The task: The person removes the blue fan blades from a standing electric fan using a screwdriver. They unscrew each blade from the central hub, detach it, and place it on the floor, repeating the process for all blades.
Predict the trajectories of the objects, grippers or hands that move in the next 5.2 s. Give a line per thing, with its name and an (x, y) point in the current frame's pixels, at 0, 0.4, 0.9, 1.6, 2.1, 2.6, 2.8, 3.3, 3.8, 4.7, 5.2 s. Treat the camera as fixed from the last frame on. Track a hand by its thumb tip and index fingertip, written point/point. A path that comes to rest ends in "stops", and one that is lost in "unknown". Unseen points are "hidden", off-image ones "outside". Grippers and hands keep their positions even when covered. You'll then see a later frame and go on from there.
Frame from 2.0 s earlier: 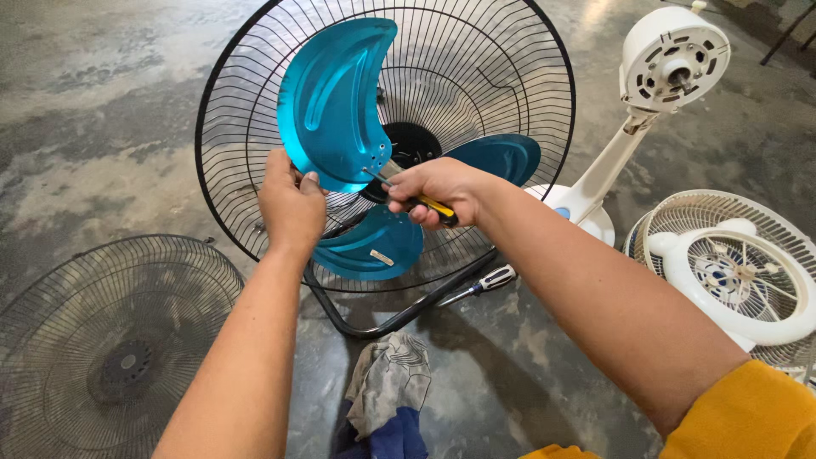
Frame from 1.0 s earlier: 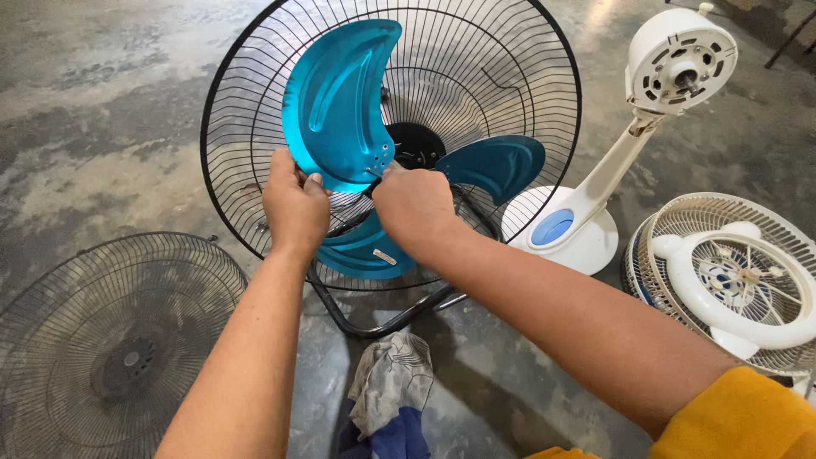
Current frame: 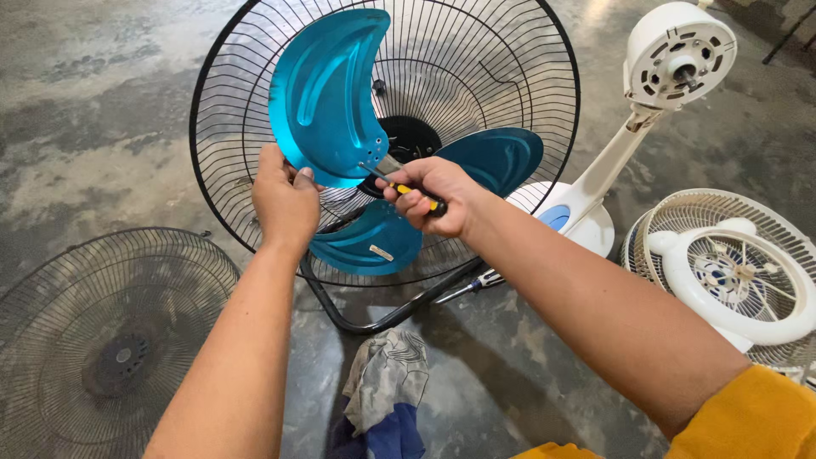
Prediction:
yellow and black screwdriver: (405, 190) (403, 195) (375, 175) (371, 172) (385, 184) (376, 156) (317, 166) (309, 188) (300, 182) (333, 190) (338, 191)
blue fan blade: (323, 99) (323, 99) (322, 99) (328, 98) (328, 97) (292, 130) (356, 211) (355, 218) (360, 224) (357, 188) (355, 190)
left hand: (306, 170)/(300, 156) (306, 170)/(299, 157) (307, 171)/(298, 158) (309, 171)/(300, 158) (309, 170)/(306, 157) (365, 177)/(365, 185) (320, 175)/(317, 181) (313, 197)/(302, 196) (287, 191)/(279, 193) (323, 200)/(317, 191) (328, 201)/(321, 199)
right hand: (394, 176)/(385, 183) (389, 197)/(384, 189) (397, 197)/(391, 203) (392, 205)/(395, 201) (389, 212)/(394, 207) (375, 151)/(373, 173) (373, 167)/(373, 146) (391, 189)/(373, 147) (374, 174)/(354, 141) (381, 149)/(389, 142) (388, 150)/(399, 146)

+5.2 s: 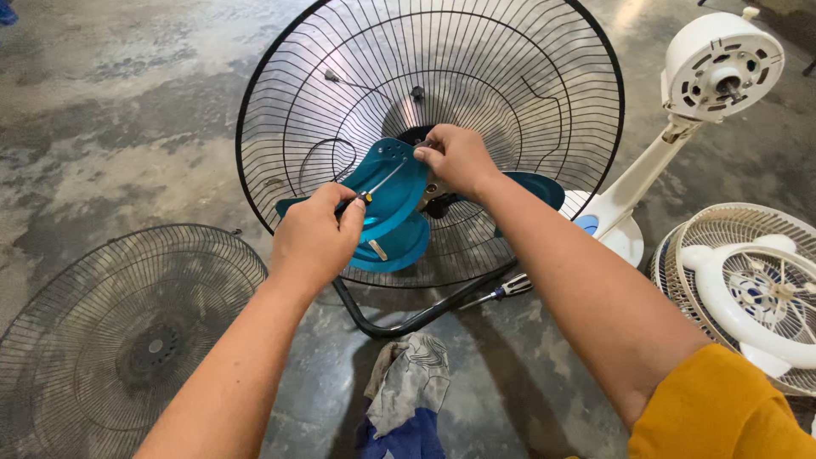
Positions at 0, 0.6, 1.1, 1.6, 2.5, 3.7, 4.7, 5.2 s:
blue fan blade: (383, 194) (345, 182) (340, 181) (338, 187) (346, 187) (387, 212) (394, 215) (393, 216)
left hand: (359, 204)/(351, 201) (364, 198)/(358, 203) (368, 192)/(366, 208) (384, 201)/(369, 205) (383, 202)/(362, 209) (378, 209)/(366, 218) (380, 228)/(378, 236) (384, 224)/(378, 228)
right hand: (417, 154)/(428, 151) (406, 150)/(419, 145) (403, 149)/(417, 146) (403, 151)/(415, 147) (397, 153)/(412, 147) (406, 198)/(395, 153) (407, 192)/(410, 147) (403, 193)/(405, 151)

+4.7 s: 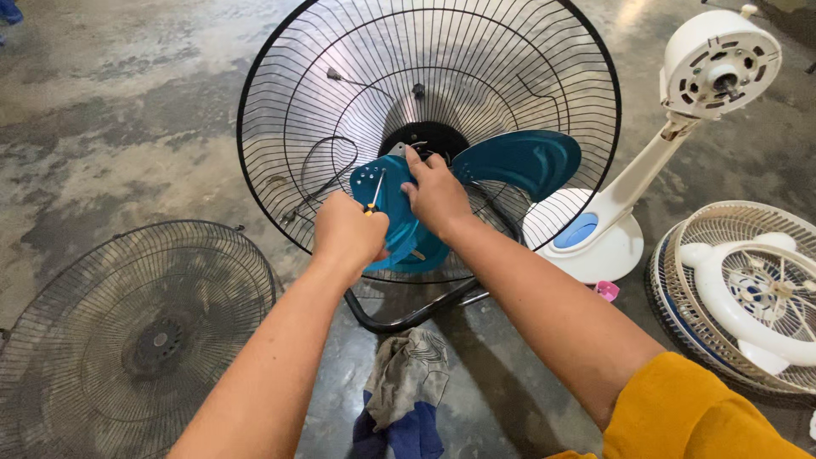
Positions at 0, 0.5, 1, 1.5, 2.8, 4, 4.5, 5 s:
left hand: (377, 224)/(374, 232) (380, 220)/(374, 224) (364, 208)/(372, 218) (374, 214)/(374, 222) (361, 211)/(350, 214) (376, 215)/(376, 227) (375, 219)/(370, 230) (376, 203)/(366, 220)

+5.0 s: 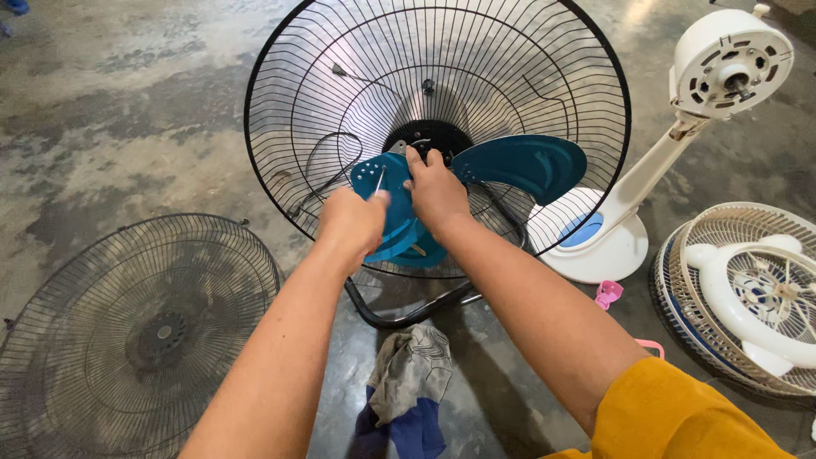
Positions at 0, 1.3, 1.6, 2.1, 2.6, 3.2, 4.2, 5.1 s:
yellow and black screwdriver: (379, 189) (377, 200) (380, 205) (379, 192) (378, 185) (377, 186) (373, 191) (389, 164)
left hand: (382, 198)/(371, 216) (382, 190)/(381, 206) (386, 195)/(386, 204) (388, 206)/(364, 203) (373, 202)/(365, 207) (375, 203)/(363, 211) (374, 206)/(361, 209) (383, 177)/(377, 172)

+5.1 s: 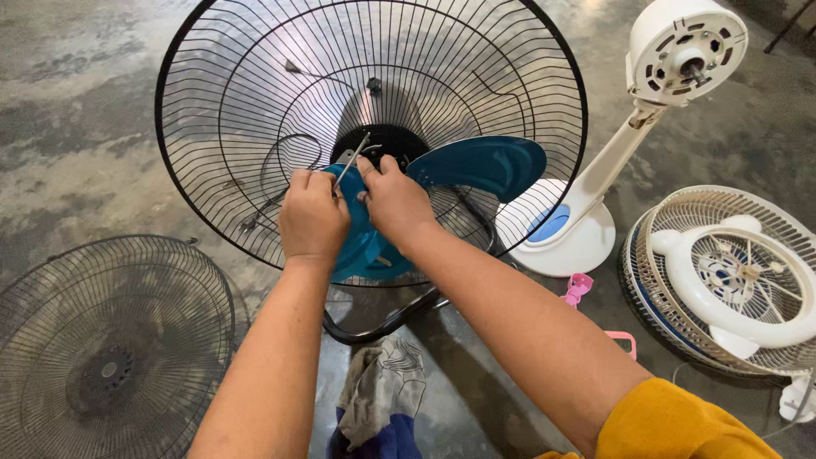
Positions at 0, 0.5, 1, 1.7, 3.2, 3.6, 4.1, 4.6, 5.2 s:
yellow and black screwdriver: (343, 175) (338, 174) (326, 190) (311, 211) (112, 377) (177, 378) (187, 365) (252, 289) (406, 232)
blue fan blade: (358, 223) (359, 223) (359, 214) (343, 224) (201, 352) (216, 353) (217, 361) (183, 377) (183, 377)
left hand: (338, 189)/(331, 184) (338, 184)/(328, 187) (333, 198)/(324, 196) (314, 221)/(307, 219) (141, 376)/(144, 375) (199, 375)/(200, 378) (208, 368)/(203, 373) (276, 281)/(278, 284) (420, 235)/(416, 243)
right hand: (363, 197)/(358, 160) (364, 196)/(360, 159) (371, 192)/(372, 159) (368, 197)/(365, 186) (233, 367)/(227, 341) (243, 367)/(236, 335) (249, 359)/(240, 333) (280, 291)/(283, 284) (439, 250)/(442, 238)

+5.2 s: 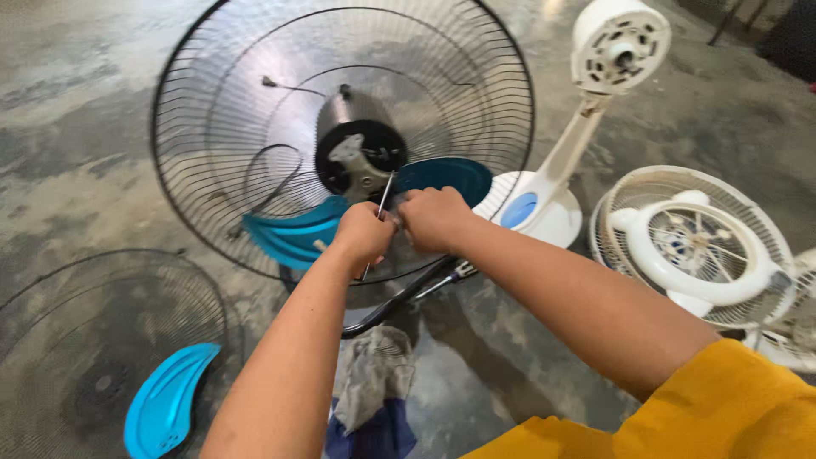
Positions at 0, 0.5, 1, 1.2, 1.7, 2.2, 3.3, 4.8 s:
yellow and black screwdriver: (379, 219) (490, 198) (534, 214) (538, 221) (541, 233) (533, 232) (414, 190) (363, 157)
blue fan blade: (449, 177) (449, 177) (449, 177) (449, 177) (449, 177) (449, 177) (437, 180) (485, 146)
left hand: (392, 221)/(389, 229) (487, 220)/(485, 207) (529, 231)/(529, 230) (538, 230)/(535, 224) (536, 244)/(536, 233) (528, 244)/(528, 233) (418, 201)/(410, 183) (377, 163)/(367, 137)
right hand: (410, 233)/(412, 222) (547, 211)/(549, 209) (570, 226)/(573, 225) (569, 241)/(571, 238) (566, 245)/(564, 241) (566, 242)/(567, 234) (453, 171)/(451, 150) (409, 137)/(408, 137)

